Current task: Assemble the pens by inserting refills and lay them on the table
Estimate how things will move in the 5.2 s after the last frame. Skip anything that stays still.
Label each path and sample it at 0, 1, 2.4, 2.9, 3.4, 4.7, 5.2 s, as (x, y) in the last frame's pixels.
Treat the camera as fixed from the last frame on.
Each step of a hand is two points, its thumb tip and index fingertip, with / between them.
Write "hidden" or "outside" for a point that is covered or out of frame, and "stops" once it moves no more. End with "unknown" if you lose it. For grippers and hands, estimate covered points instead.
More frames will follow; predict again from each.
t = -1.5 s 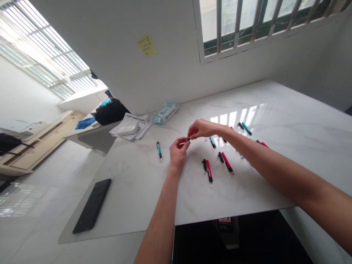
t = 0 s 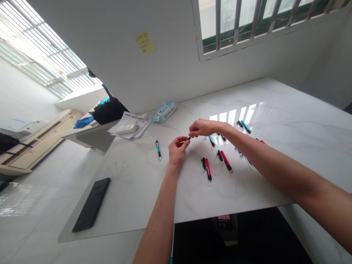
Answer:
teal pen barrel: (211, 141) (211, 141) (185, 139) (186, 142) (188, 144) (187, 140) (187, 140)
thin pen refill: (211, 146) (211, 146) (211, 146) (211, 146) hidden (207, 138) (206, 138)
left hand: (191, 140)/(187, 138) (183, 137)/(178, 134) (185, 138)/(184, 136) (188, 138)/(187, 135) (191, 140)/(190, 136) (193, 142)/(191, 138) (193, 142)/(193, 138)
right hand: (191, 136)/(194, 138) (212, 145)/(200, 130) (192, 146)/(176, 134) (203, 137)/(202, 132) (202, 138)/(202, 138) (206, 141)/(211, 139) (211, 138)/(213, 139)

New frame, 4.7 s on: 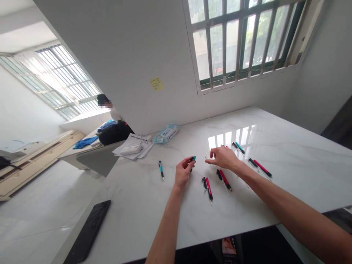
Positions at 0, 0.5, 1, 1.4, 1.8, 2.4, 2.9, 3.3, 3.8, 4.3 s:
thin pen refill: (208, 158) (208, 157) (208, 158) (211, 149) (204, 142) (205, 146) (195, 150) (197, 150) (198, 155) (201, 155)
right hand: (207, 160)/(212, 159) (212, 158)/(213, 159) (213, 158)/(215, 158) (215, 149)/(215, 151) (208, 146)/(206, 145) (203, 151)/(204, 150) (201, 157)/(201, 156) (205, 158)/(204, 161) (210, 150)/(209, 153) (210, 150)/(209, 152)

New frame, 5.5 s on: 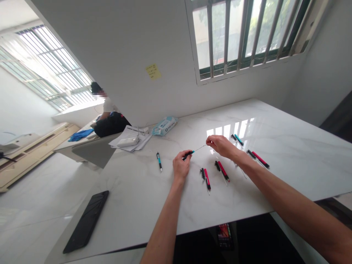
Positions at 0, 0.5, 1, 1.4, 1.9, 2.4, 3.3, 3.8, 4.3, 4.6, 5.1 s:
teal pen barrel: (188, 154) (188, 155) (188, 155) (188, 155) (190, 155) (191, 154) (195, 154) (190, 151) (193, 150) (188, 151) (190, 153)
black pen grip section: hidden hidden hidden hidden hidden hidden hidden (202, 140) (198, 147) (206, 133) (205, 139)
thin pen refill: (200, 148) (200, 148) (200, 148) (200, 148) (201, 149) (201, 150) (195, 144) (192, 141) (194, 140) (194, 144) (198, 147)
left hand: (190, 155)/(192, 152) (191, 155)/(192, 152) (191, 155)/(192, 152) (191, 155)/(193, 152) (192, 155)/(195, 153) (194, 154)/(197, 152) (198, 155)/(199, 151) (192, 150)/(192, 147) (193, 151)/(193, 148) (191, 152)/(189, 150) (193, 154)/(192, 152)
right hand: (208, 143)/(207, 146) (209, 143)/(208, 146) (209, 143)/(208, 145) (209, 143)/(208, 146) (209, 145)/(208, 148) (205, 148)/(204, 148) (200, 149)/(196, 150) (207, 138)/(202, 140) (199, 148)/(196, 146) (207, 137)/(205, 138) (205, 141)/(204, 139)

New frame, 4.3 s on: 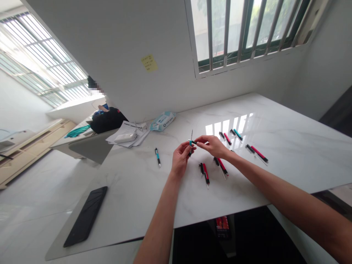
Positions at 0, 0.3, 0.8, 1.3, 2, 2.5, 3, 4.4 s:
black pen grip section: (196, 142) (204, 128) (203, 134) (199, 142) (199, 146) stops
thin pen refill: (192, 135) (192, 139) (196, 142) hidden hidden hidden hidden hidden
left hand: (191, 146)/(191, 143) (189, 147)/(188, 145) (191, 149)/(190, 147) (194, 151)/(194, 148) (198, 149)/(197, 148) stops
right hand: (197, 143)/(194, 142) (205, 132)/(204, 133) (203, 136)/(202, 135) (198, 146)/(197, 143) (198, 148)/(199, 147) (203, 146)/(201, 145) (201, 146)/(204, 149) (202, 148)/(203, 148)

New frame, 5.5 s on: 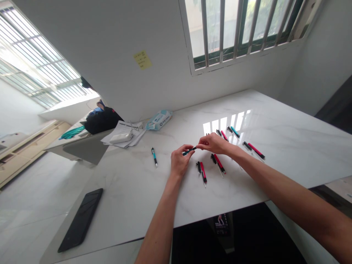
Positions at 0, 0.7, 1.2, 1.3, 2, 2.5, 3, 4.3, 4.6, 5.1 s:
teal pen barrel: (189, 151) (166, 149) (164, 149) (164, 149) (162, 148) (162, 146) (157, 150) stops
black pen grip section: (195, 148) (171, 151) (168, 155) (168, 155) hidden hidden (158, 156) stops
black pen grip section: hidden (210, 135) (210, 135) (210, 135) (210, 135) (210, 135) (210, 135) (205, 131) (193, 140) (191, 141)
left hand: (194, 151)/(193, 148) (166, 151)/(170, 150) (164, 148)/(158, 144) (167, 147)/(158, 143) (162, 149)/(164, 144) (165, 146)/(166, 141) (186, 143)/(189, 140) (186, 141)/(185, 138) (195, 142)/(192, 141) (194, 144)/(192, 143)
right hand: (197, 147)/(200, 149) (207, 133)/(205, 133) (213, 139)/(205, 128) (213, 140)/(205, 129) (212, 139)/(204, 131) (211, 136)/(204, 130) (214, 140)/(203, 132) (210, 138)/(200, 129) (199, 148)/(187, 137) (209, 132)/(206, 133)

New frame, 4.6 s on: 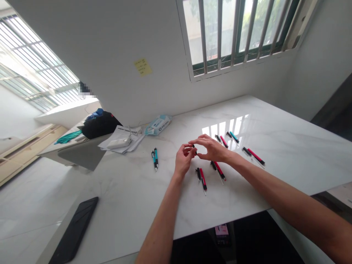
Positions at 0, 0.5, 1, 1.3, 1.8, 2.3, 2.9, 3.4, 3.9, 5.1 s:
black pen grip section: (194, 147) (191, 148) (192, 149) (192, 150) (195, 150) (194, 152) (195, 152) (194, 150) (182, 146) hidden
black pen barrel: (215, 147) (215, 147) (215, 147) (215, 147) (215, 147) (215, 147) (215, 147) (215, 147) (215, 147) (190, 149)
left hand: (195, 148)/(192, 147) (194, 150)/(192, 149) (195, 150)/(193, 149) (196, 151)/(195, 149) (197, 151)/(196, 150) (197, 152)/(197, 151) (198, 152)/(197, 151) (196, 150)/(194, 148) (188, 145)/(187, 147) (192, 146)/(192, 145)
right hand: (199, 154)/(187, 143) (209, 138)/(206, 139) (207, 141)/(203, 141) (201, 145)/(200, 141) (199, 149)/(198, 145) (198, 150)/(197, 149) (198, 149)/(201, 151) (197, 148)/(201, 154) (219, 146)/(208, 134) (205, 148)/(204, 142)

